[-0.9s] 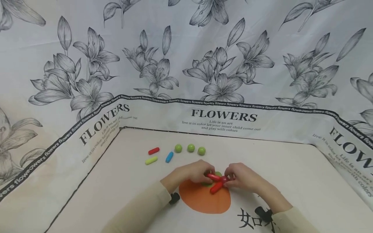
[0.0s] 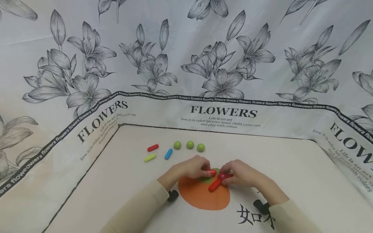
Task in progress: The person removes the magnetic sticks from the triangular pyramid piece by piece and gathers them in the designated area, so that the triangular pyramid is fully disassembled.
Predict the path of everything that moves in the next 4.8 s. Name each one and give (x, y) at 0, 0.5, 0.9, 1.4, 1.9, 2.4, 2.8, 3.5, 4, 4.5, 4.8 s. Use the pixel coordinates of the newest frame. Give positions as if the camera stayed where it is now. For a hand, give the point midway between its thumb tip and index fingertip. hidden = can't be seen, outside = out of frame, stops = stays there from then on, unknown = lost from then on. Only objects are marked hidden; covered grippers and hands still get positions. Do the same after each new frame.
red magnetic stick: (210, 173) (187, 166) (163, 166) (160, 166) stops
red magnetic stick: (215, 184) (214, 183) (213, 182) (212, 180) (212, 180) (212, 178) (213, 177) (191, 162) (178, 158) stops
red magnetic stick: hidden hidden hidden hidden hidden (237, 185) (237, 185) (237, 185) (236, 186) (230, 189) (223, 188)
left hand: (216, 175) (193, 169) (170, 168) (166, 167) (187, 170) (214, 180) (218, 180) (197, 165) (182, 161) stops

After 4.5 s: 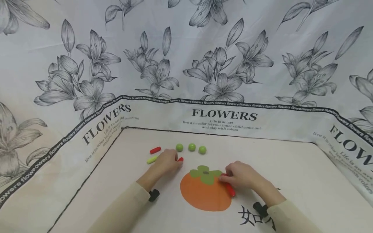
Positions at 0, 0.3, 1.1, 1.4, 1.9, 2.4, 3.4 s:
red magnetic stick: (231, 190) (225, 189) (218, 186) (215, 178) (215, 176) (208, 177) hidden
red magnetic ball: (224, 176) (223, 178) (220, 176) (221, 174) (220, 174) (216, 175) hidden
left hand: (185, 163) (184, 164) (211, 185) (218, 184) (219, 180) (212, 180) unknown
right hand: (230, 180) (230, 175) (224, 177) (223, 178) (222, 178) (219, 179) unknown

